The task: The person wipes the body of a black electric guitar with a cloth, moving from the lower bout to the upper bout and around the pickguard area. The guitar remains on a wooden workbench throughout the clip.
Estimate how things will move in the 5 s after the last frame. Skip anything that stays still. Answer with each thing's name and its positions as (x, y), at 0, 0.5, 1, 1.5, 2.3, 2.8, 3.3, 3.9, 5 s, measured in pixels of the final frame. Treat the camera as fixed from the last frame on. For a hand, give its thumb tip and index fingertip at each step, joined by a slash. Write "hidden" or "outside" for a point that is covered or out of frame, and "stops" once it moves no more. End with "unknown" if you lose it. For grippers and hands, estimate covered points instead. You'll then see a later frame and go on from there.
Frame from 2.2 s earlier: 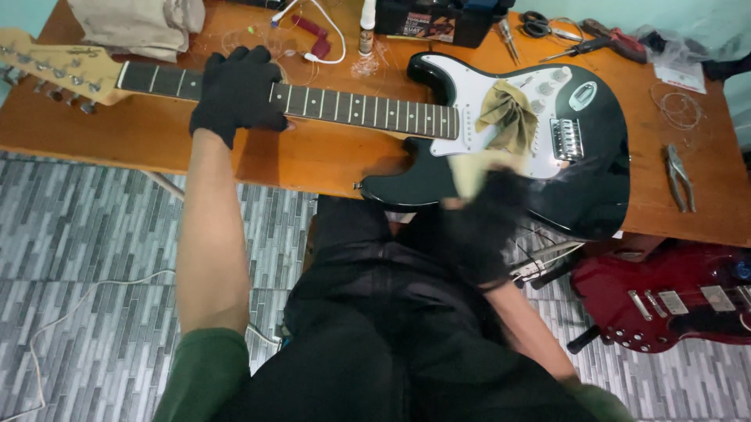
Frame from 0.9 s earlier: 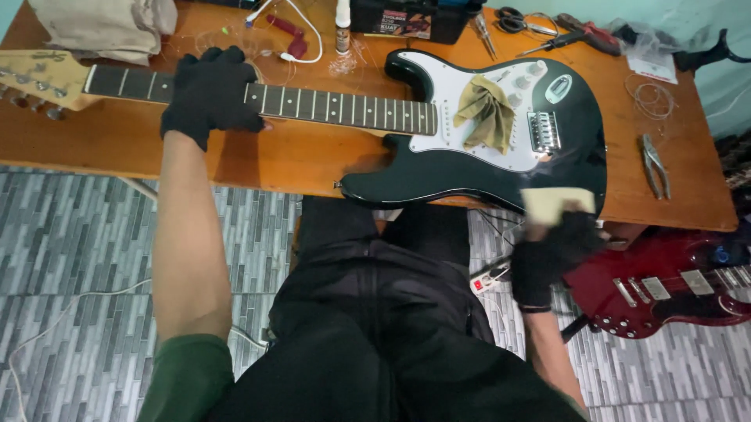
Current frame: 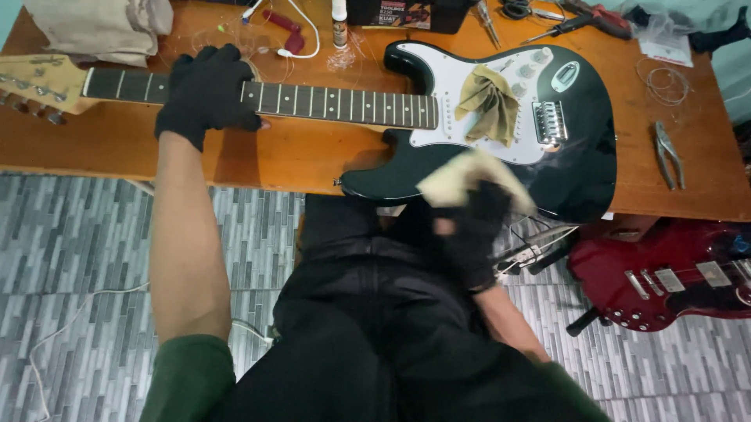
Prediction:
pale yellow polishing cloth: (474, 184) (424, 179) (418, 178) (517, 188) (401, 169) (483, 171) (548, 190) (561, 189) (399, 183)
right hand: (448, 208)/(482, 184) (389, 230)/(405, 171) (381, 242)/(411, 184) (468, 207)/(512, 183) (373, 233)/(376, 162) (434, 195)/(473, 153) (516, 213)/(552, 184) (537, 208)/(569, 178) (369, 253)/(376, 182)

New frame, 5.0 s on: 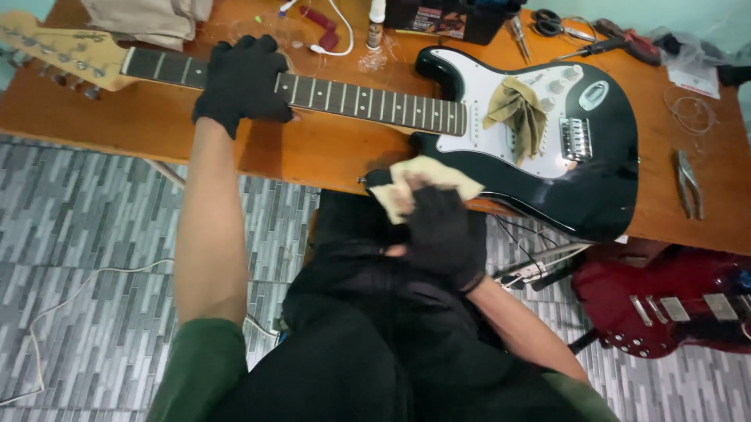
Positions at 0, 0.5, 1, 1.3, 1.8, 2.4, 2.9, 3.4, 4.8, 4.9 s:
pale yellow polishing cloth: (424, 186) (467, 175) (567, 214) (424, 172) (512, 183) (569, 210) (535, 197) (420, 182) (411, 180) (402, 192)
right hand: (388, 253)/(400, 183) (417, 220)/(454, 177) (532, 225)/(573, 201) (383, 222)/(395, 163) (456, 221)/(496, 168) (528, 225)/(564, 195) (489, 216)/(535, 198) (383, 235)/(392, 172) (368, 246)/(393, 185) (367, 261)/(369, 196)

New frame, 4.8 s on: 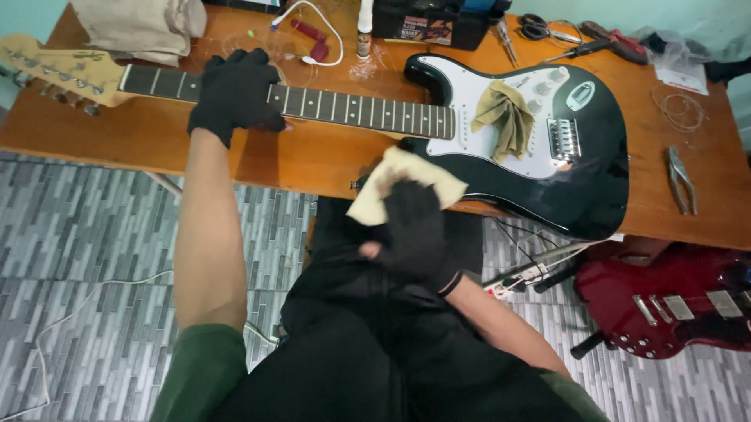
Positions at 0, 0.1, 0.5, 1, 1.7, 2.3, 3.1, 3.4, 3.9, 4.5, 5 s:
pale yellow polishing cloth: (404, 185) (395, 197) (412, 175) (417, 157) (544, 203) (576, 207) (560, 207) (466, 180) (582, 217) (441, 186) (604, 166)
right hand: (363, 251)/(387, 191) (362, 265)/(363, 202) (380, 231)/(395, 173) (390, 203)/(388, 150) (495, 222)/(539, 195) (557, 227)/(578, 198) (531, 218)/(560, 189) (419, 220)/(451, 173) (563, 229)/(588, 204) (409, 247)/(431, 194) (549, 199)/(596, 164)

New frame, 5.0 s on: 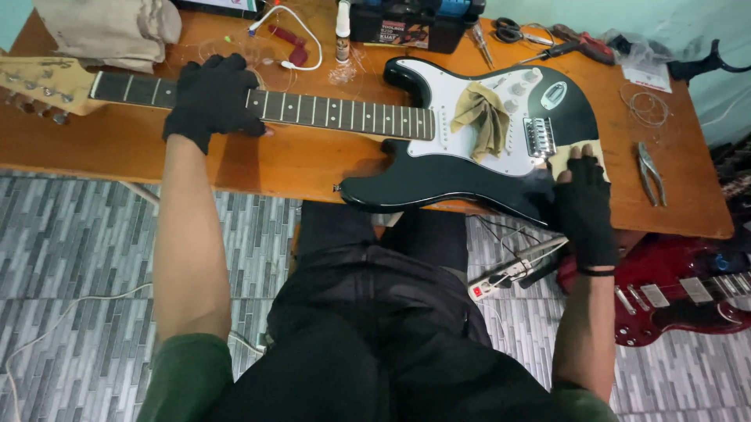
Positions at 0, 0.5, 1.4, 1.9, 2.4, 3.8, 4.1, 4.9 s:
pale yellow polishing cloth: (577, 163) (592, 167) (579, 189) (573, 174) (550, 188) (579, 187) (558, 200) (539, 205)
right hand: (527, 196)/(570, 161) (585, 185)/(589, 168) (578, 190)/(566, 165) (545, 182)/(572, 162) (511, 203)/(532, 166) (554, 205)/(579, 174) (542, 223)/(554, 183) (508, 237)/(529, 186)

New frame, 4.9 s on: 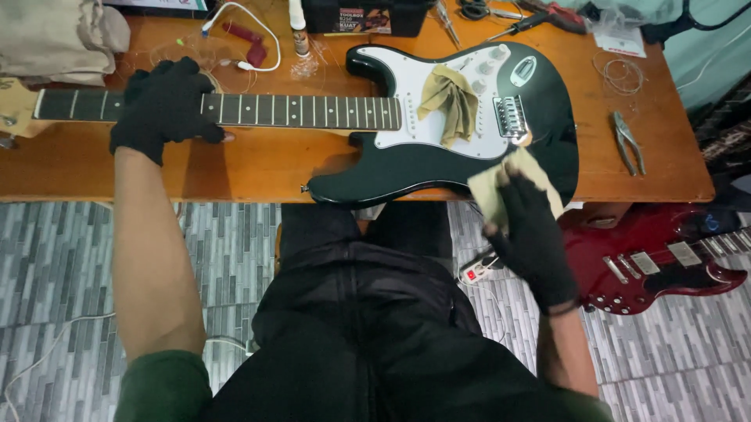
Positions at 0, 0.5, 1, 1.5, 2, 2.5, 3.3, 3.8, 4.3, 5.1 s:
pale yellow polishing cloth: (514, 189) (516, 193) (529, 193) (537, 195) (543, 191) (496, 186) (528, 179) (513, 190) (532, 175) (540, 190)
right hand: (485, 224)/(503, 171) (494, 241)/(509, 179) (497, 229)/(533, 182) (520, 205)/(539, 178) (521, 213)/(552, 178) (480, 238)/(476, 186) (528, 220)/(518, 172) (515, 251)/(486, 187) (525, 197)/(523, 165) (542, 246)/(520, 184)

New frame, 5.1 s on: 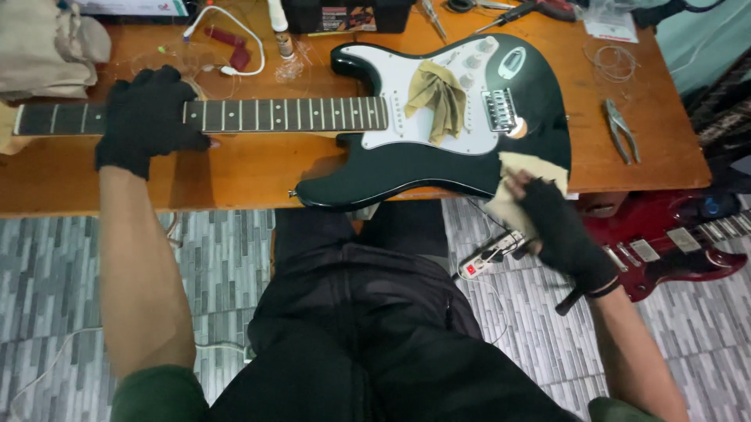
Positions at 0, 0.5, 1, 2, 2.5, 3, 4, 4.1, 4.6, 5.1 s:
pale yellow polishing cloth: (528, 189) (543, 178) (542, 173) (358, 185) (350, 187) (451, 171) (427, 185) (502, 185) (481, 185) (525, 160)
right hand: (532, 247)/(509, 183) (541, 171)/(525, 149) (530, 206)/(543, 158) (333, 259)/(334, 195) (321, 265)/(318, 190) (387, 217)/(435, 170) (411, 242)/(433, 184) (489, 213)/(510, 177) (462, 238)/(482, 176) (514, 187)/(518, 152)

